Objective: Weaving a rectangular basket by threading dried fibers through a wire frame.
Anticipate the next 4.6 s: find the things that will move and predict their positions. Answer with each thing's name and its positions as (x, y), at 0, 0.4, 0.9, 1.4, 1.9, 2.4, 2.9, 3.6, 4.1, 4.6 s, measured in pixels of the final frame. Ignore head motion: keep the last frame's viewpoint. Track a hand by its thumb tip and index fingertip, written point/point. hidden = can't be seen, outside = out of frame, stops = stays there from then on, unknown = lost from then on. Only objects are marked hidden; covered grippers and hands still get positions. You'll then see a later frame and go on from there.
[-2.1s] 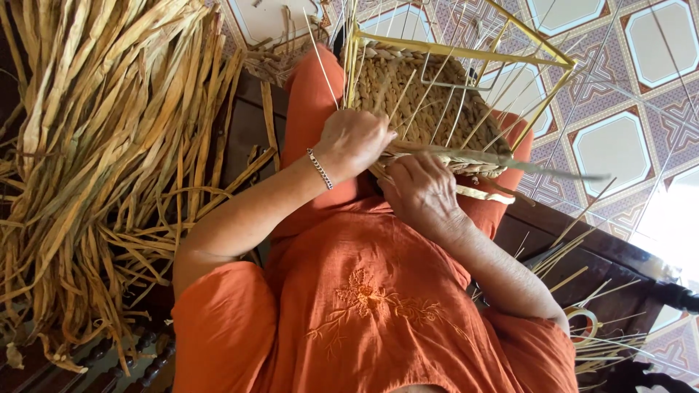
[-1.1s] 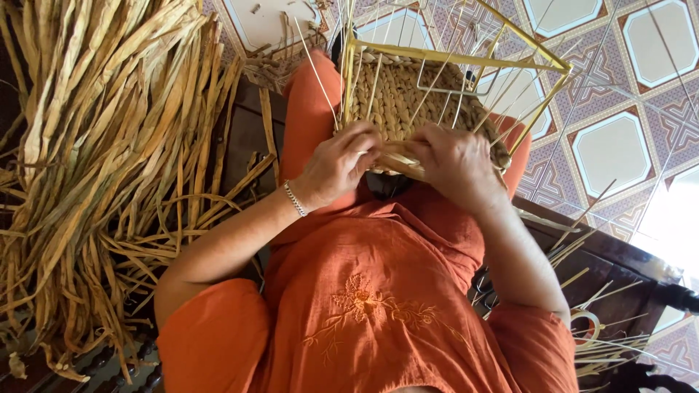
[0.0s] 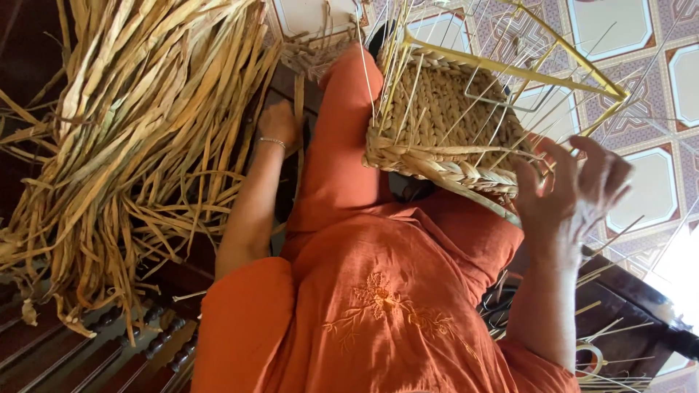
rectangular woven basket with yellow wire frame: (464, 109) (475, 112) (475, 110) (484, 115) (479, 115) stops
gray-green dried fiber strand: (470, 194) (498, 212) (495, 204) (522, 225) (516, 225) (542, 250) hidden hidden hidden hidden
tan dried fiber strand: (299, 120) (503, 160) (515, 159) (519, 169) (510, 174) hidden hidden hidden hidden hidden
left hand: (303, 116)/(288, 113) (357, 138)/(352, 136) (402, 143)/(400, 132) (409, 164)/(404, 165) (408, 152)/(404, 159) (425, 145)/(447, 128) (430, 179)/(436, 167) (433, 176)/(424, 172) (446, 145)/(459, 116) (438, 177)/(457, 163)
right hand: (522, 149)/(550, 151) (420, 177)/(416, 159) outside/(698, 215) (440, 167)/(453, 168) (421, 158)/(443, 163) (464, 194)/(474, 189) (478, 151)/(489, 161) (453, 159)/(481, 167) (472, 187)/(496, 180) (525, 198)/(527, 191)

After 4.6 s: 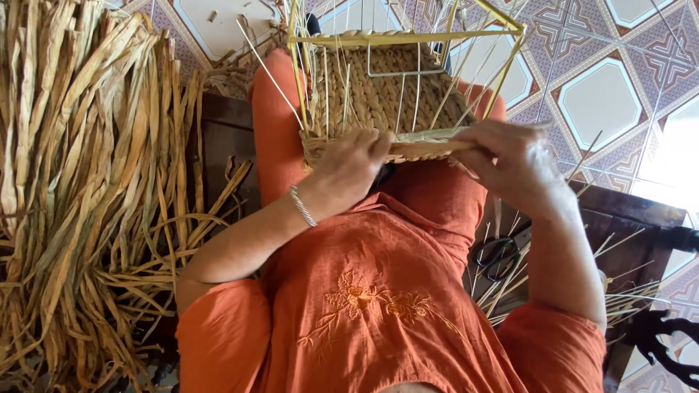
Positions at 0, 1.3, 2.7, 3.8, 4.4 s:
rectangular woven basket with yellow wire frame: (388, 85) (383, 90) (371, 91) stops
left hand: (378, 157)/(389, 137) (377, 144)/(379, 139) (284, 108)/(281, 120) (382, 117)/(377, 128) (392, 157)/(391, 149)
right hand: (457, 150)/(457, 143) (418, 125)/(412, 116) (509, 155)/(501, 162) (429, 152)/(434, 144) (423, 113)/(432, 119)

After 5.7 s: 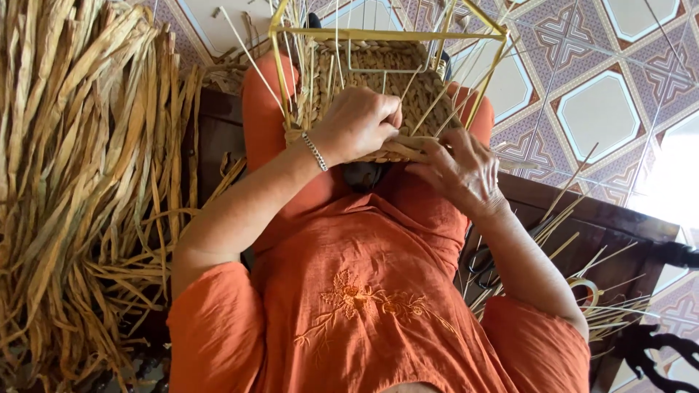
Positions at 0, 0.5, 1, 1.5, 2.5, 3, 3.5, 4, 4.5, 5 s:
long pale dried fiber strand: hidden hidden (182, 116) (207, 50) (539, 166) (559, 211) (502, 177) (507, 172) (508, 172) (519, 192)
left hand: (397, 130)/(391, 131) (400, 126)/(393, 123) (208, 127)/(194, 126) (215, 109)/(213, 108) (390, 204)/(392, 191) (396, 143)/(393, 135) (389, 159)/(393, 129) (393, 122)/(403, 112) (415, 120)/(403, 130) (407, 156)/(413, 151)
right hand: (409, 166)/(428, 142) (431, 159)/(428, 148) (423, 153)/(427, 144) (391, 155)/(390, 148) (671, 137)/(643, 97) (489, 147)/(487, 138) (407, 145)/(424, 144) (427, 139)/(435, 138) (447, 157)/(444, 157) (446, 123)/(450, 133)

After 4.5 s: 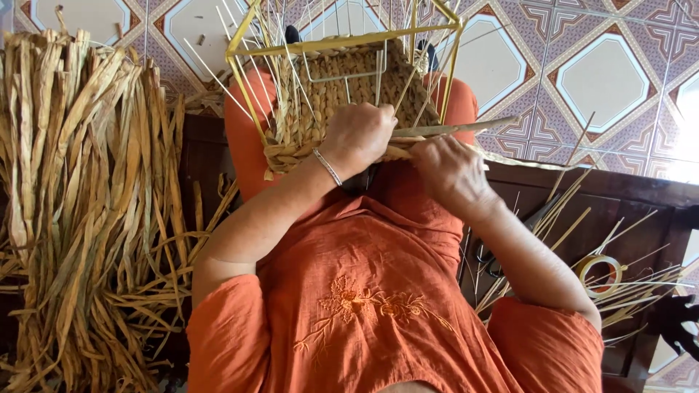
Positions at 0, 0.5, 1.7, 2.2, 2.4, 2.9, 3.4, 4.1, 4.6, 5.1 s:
long pale dried fiber strand: (489, 156) (498, 175) hidden hidden hidden hidden hidden hidden hidden hidden
left hand: (391, 117)/(381, 129) (384, 155)/(389, 149) (389, 125)/(389, 99) (414, 120)/(408, 113) (401, 121)/(414, 107) (422, 155)/(416, 136) (422, 149)/(433, 122) (397, 141)/(395, 144) (415, 123)/(415, 110) (407, 134)/(420, 127)
right hand: (426, 150)/(423, 150) (412, 117)/(419, 126) (427, 145)/(437, 144) (424, 168)/(434, 156) (449, 162)/(457, 153) (445, 126)/(451, 116) (451, 132)/(447, 139) (430, 138)/(452, 132) (438, 139)/(456, 134) (474, 154)/(476, 147)

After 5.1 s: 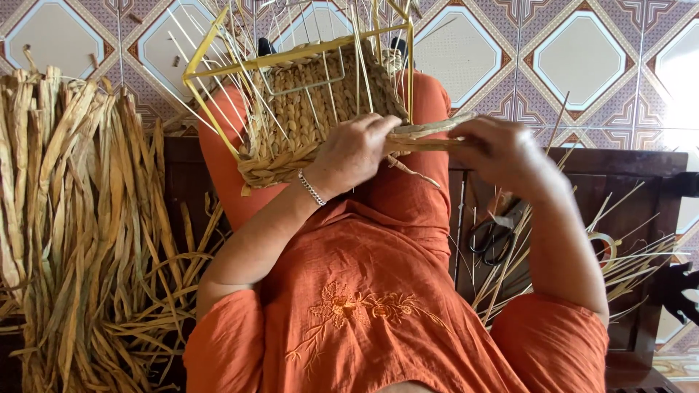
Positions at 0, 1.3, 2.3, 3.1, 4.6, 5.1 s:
left hand: (385, 133)/(397, 124) (379, 138)/(385, 123) (395, 134)/(398, 125) (364, 137)/(387, 143) (390, 128)/(385, 96) (398, 150)/(388, 114)
right hand: (451, 145)/(453, 137) (425, 102)/(421, 103) (514, 86)/(504, 93) (422, 151)/(426, 140) (403, 118)/(396, 112) (402, 111)/(402, 103)

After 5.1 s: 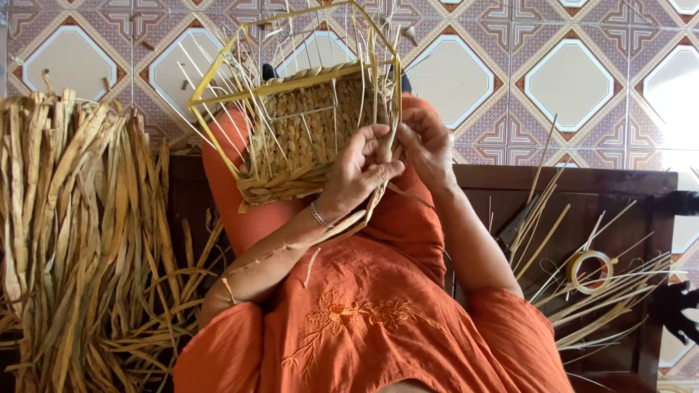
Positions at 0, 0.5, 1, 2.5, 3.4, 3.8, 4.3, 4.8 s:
flat golden dried fiber strand: hidden hidden hidden hidden hidden (136, 185) (193, 171) (275, 174)
left hand: (396, 164)/(387, 131) (277, 163)/(287, 161) (189, 175)/(239, 206) (306, 154)/(302, 148) (173, 165)/(173, 169) (159, 191)/(152, 195) (173, 181)/(172, 181) (362, 178)/(363, 153)
right hand: (401, 128)/(401, 121) (402, 131)/(415, 131) (396, 159)/(383, 141) (380, 156)/(377, 150) (382, 138)/(384, 131) (391, 139)/(390, 134) (395, 139)/(396, 128) (376, 180)/(372, 174)

